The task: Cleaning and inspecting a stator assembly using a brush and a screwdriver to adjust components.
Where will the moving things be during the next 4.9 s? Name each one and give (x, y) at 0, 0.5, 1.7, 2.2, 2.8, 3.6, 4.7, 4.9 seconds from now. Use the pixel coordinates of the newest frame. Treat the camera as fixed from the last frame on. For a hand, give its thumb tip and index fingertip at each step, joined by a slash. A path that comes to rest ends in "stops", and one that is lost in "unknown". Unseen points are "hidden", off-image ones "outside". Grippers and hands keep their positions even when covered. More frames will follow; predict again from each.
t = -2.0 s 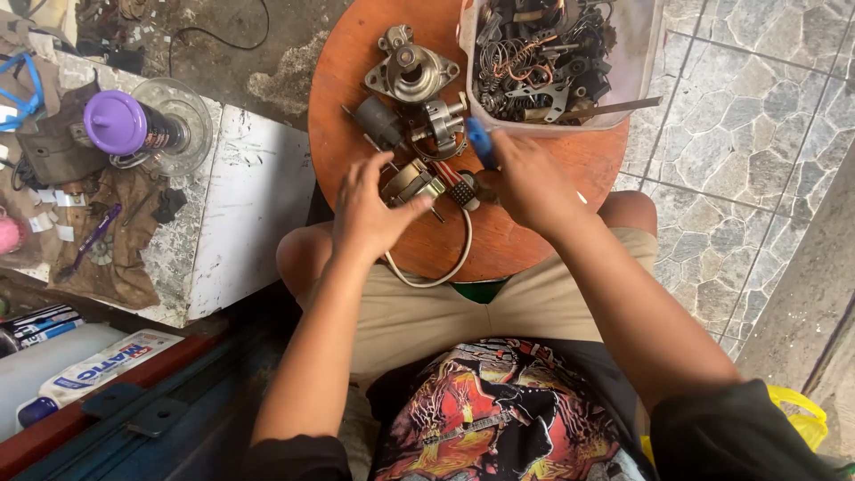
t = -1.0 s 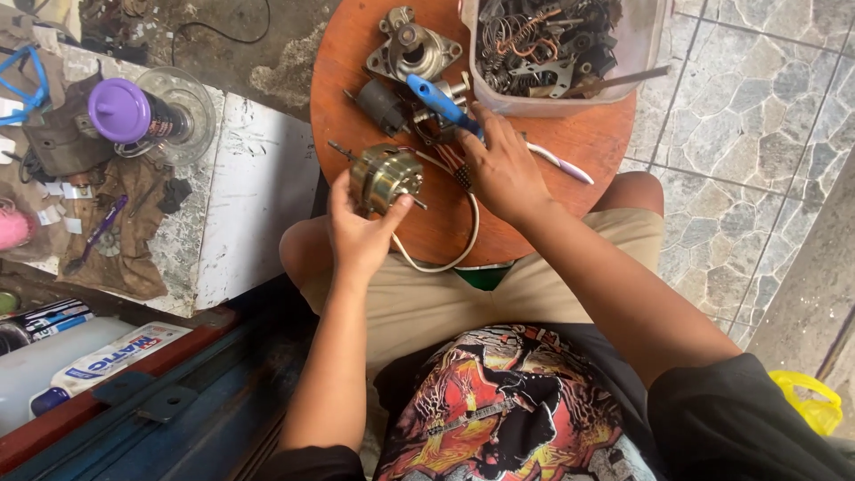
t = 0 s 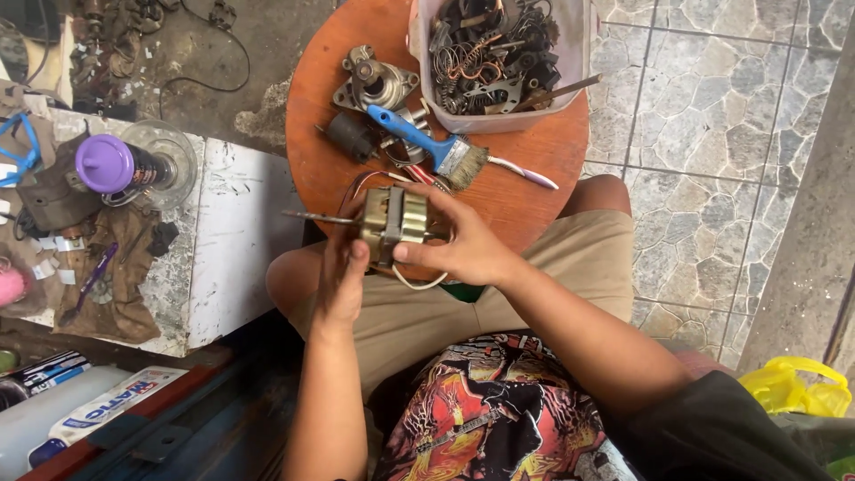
brass-colored electric motor with shaft and white wires: (393, 226) (356, 245) (327, 222) (337, 218) (336, 220) (341, 224) (350, 229) (348, 231)
screwdriver with red, white and black handle: (407, 167) (407, 167) (407, 167) (416, 177) (431, 189) (454, 165) (432, 252) (447, 256)
left hand: (360, 242)/(369, 190) (325, 235)/(341, 202) (276, 229)/(302, 201) (302, 220)/(326, 203) (298, 219)/(329, 205) (291, 220)/(338, 208) (338, 232)/(332, 200) (344, 240)/(331, 199)
right hand: (392, 257)/(398, 187) (367, 288)/(371, 207) (437, 209)/(440, 182) (442, 205)/(447, 187) (500, 183)/(487, 188) (508, 227)/(475, 176) (487, 256)/(469, 242) (496, 252)/(480, 255)

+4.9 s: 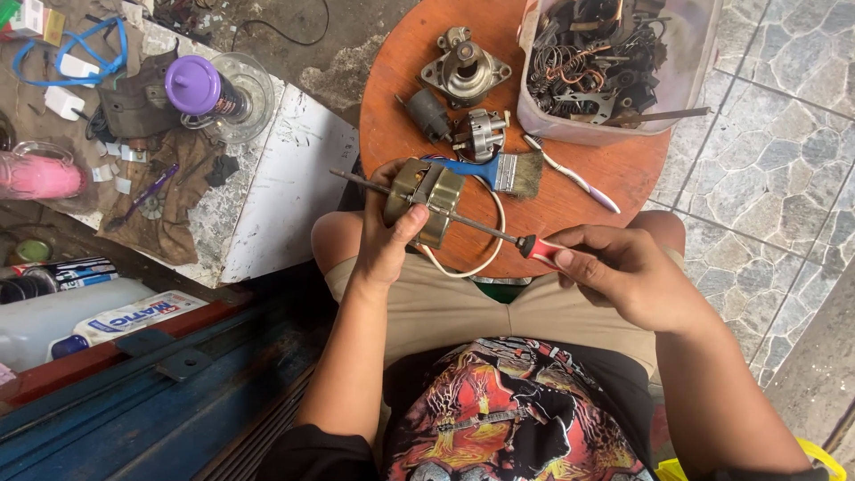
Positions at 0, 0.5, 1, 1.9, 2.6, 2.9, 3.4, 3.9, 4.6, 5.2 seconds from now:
brass-colored electric motor with shaft and white wires: (421, 202) (416, 199) (423, 205) (431, 203) (443, 203) (443, 204) (444, 205) (448, 206) (445, 201) (449, 199)
screwdriver with red, white and black handle: (528, 246) (521, 238) (523, 242) (524, 236) (529, 226) (531, 228) (535, 227) (538, 230) (539, 227) (543, 223)
left hand: (419, 209)/(409, 167) (418, 195)/(405, 157) (409, 193)/(410, 165) (419, 193)/(413, 165) (436, 198)/(422, 166) stops
right hand: (561, 256)/(540, 256) (538, 264)/(546, 234) (535, 266)/(547, 232) (512, 242)/(511, 235) (510, 230)/(521, 217) (503, 225)/(502, 221) (498, 223)/(506, 211) (494, 223)/(504, 208) (488, 220)/(496, 215) (487, 216)/(499, 202)

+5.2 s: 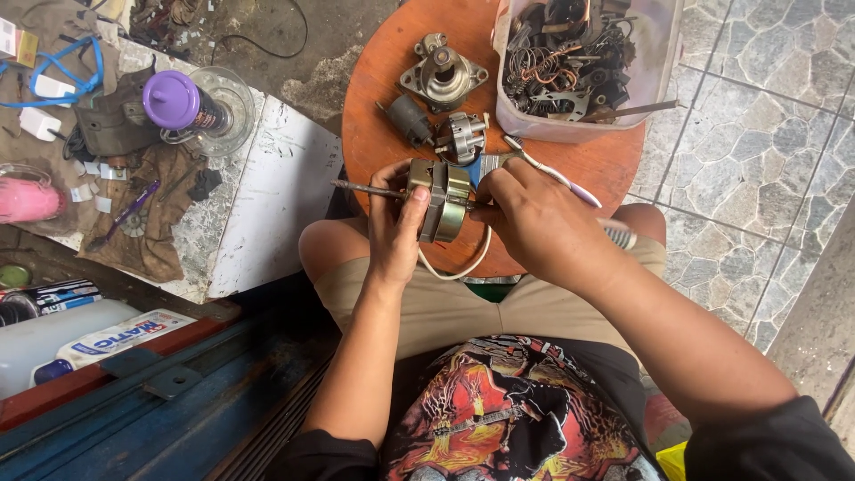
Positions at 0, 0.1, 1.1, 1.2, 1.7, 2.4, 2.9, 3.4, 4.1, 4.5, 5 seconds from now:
brass-colored electric motor with shaft and white wires: (437, 199) (437, 199) (432, 202) (426, 201) (413, 195) (457, 196) (445, 187) (422, 186) (422, 189) (420, 182) (426, 187)
screwdriver with red, white and black handle: (530, 218) (530, 221) (523, 197) (526, 192) (523, 200) (507, 215) (491, 212) (511, 214) (511, 234) (509, 224) (512, 219)
left hand: (427, 194)/(412, 165) (428, 192)/(414, 164) (410, 188)/(407, 164) (407, 188)/(402, 164) (385, 195)/(390, 154) (450, 258)/(422, 134) (413, 147)/(424, 145) (400, 158)/(400, 163) (417, 186)/(405, 140) (412, 180)/(399, 132) (422, 183)/(404, 140)
right hand: (475, 214)/(486, 199) (475, 216)/(486, 200) (493, 175)/(486, 177) (505, 167)/(500, 167) (502, 190)/(504, 185) (483, 209)/(470, 193) (438, 227)/(466, 144) (498, 215)/(485, 209) (506, 231)/(510, 258) (489, 221)/(481, 218) (484, 214)/(483, 214)

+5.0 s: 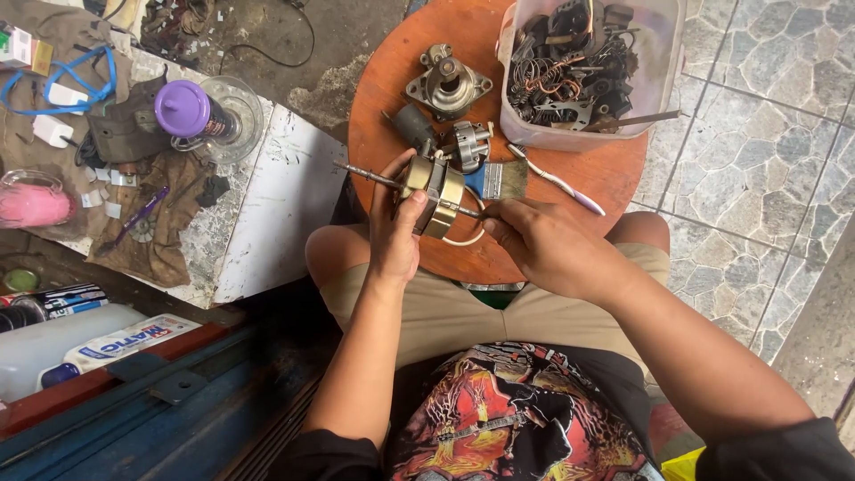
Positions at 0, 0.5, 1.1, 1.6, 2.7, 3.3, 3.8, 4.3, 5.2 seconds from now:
screwdriver with red, white and black handle: (516, 227) (520, 227) (520, 228) (522, 226) (524, 225) (529, 223) (511, 212) (498, 216) (508, 218)
left hand: (427, 192)/(409, 149) (427, 196)/(414, 156) (421, 193)/(413, 157) (430, 200)/(415, 157) (426, 203)/(413, 158) (424, 202)/(410, 158) (413, 188)/(410, 155) (409, 155)/(425, 157) (401, 168)/(404, 166)
right hand: (489, 222)/(487, 222) (485, 222)/(489, 222) (480, 224)/(488, 214) (487, 225)/(496, 217) (488, 220)/(496, 221) (487, 221)/(490, 206) (457, 207)/(466, 173) (454, 243)/(472, 159) (492, 219)/(489, 223)

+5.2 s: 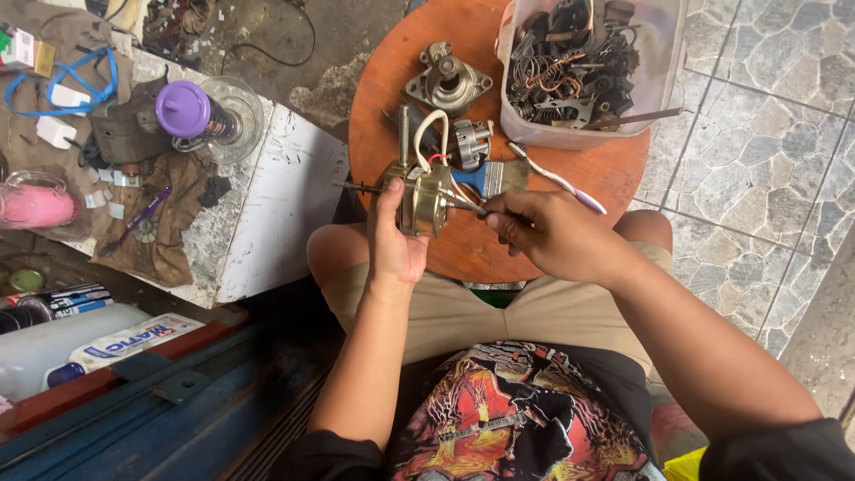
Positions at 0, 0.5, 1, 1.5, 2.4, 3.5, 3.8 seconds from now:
screwdriver with red, white and black handle: (508, 219) (510, 227) (507, 233) (520, 220) (519, 213) stops
left hand: (401, 169)/(404, 167) (422, 186)/(408, 160) (427, 192)/(411, 154) stops
right hand: (492, 220)/(489, 224) (495, 228)/(488, 233) (490, 230)/(497, 249) (483, 220)/(492, 201) (482, 207)/(493, 212) (481, 214)/(488, 195) (477, 206)/(481, 202)

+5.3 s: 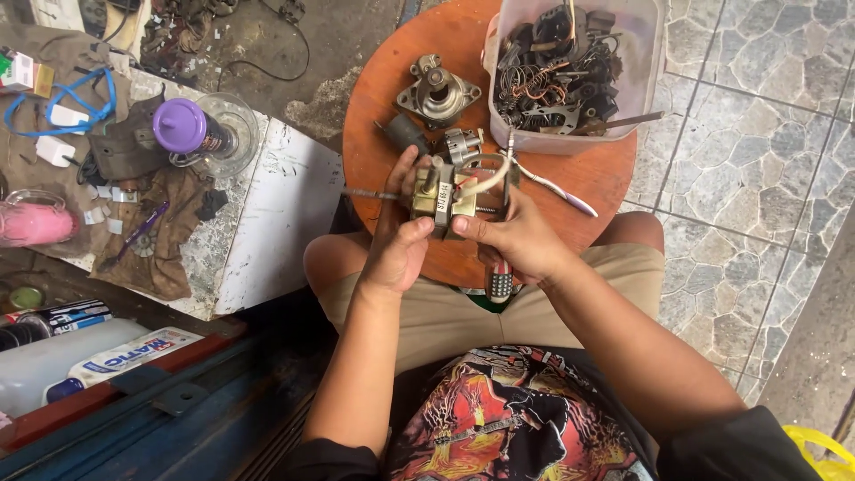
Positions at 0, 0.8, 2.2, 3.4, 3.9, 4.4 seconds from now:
brass-colored electric motor with shaft and white wires: (442, 200) (405, 196) (414, 192) stops
screwdriver with red, white and black handle: (505, 220) (514, 180) (506, 227) stops
left hand: (431, 220)/(409, 150) (391, 180)/(403, 175) (404, 189)/(404, 157) (406, 196)/(399, 162) stops
right hand: (456, 227)/(465, 186) (510, 190)/(501, 149) (517, 240)/(505, 222) (518, 246)/(514, 204) (505, 246)/(510, 205) (493, 242)/(486, 196)

